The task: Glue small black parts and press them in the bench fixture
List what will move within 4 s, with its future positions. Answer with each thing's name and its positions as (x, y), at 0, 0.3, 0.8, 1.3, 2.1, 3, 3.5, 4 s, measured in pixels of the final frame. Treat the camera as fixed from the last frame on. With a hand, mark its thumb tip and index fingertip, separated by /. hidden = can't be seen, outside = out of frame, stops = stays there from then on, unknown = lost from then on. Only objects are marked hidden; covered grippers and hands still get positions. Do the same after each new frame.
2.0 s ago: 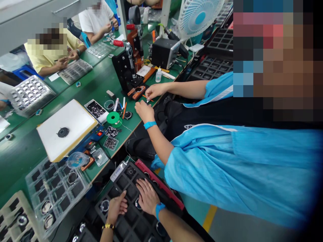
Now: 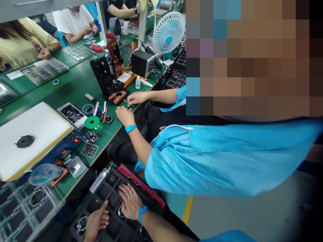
right hand: (126, 202)/(118, 191) (123, 203)/(118, 191) (119, 204)/(117, 191) (119, 204)/(117, 191) (119, 205)/(117, 191) (119, 204)/(117, 192) (123, 200)/(118, 191) (122, 203)/(116, 190)

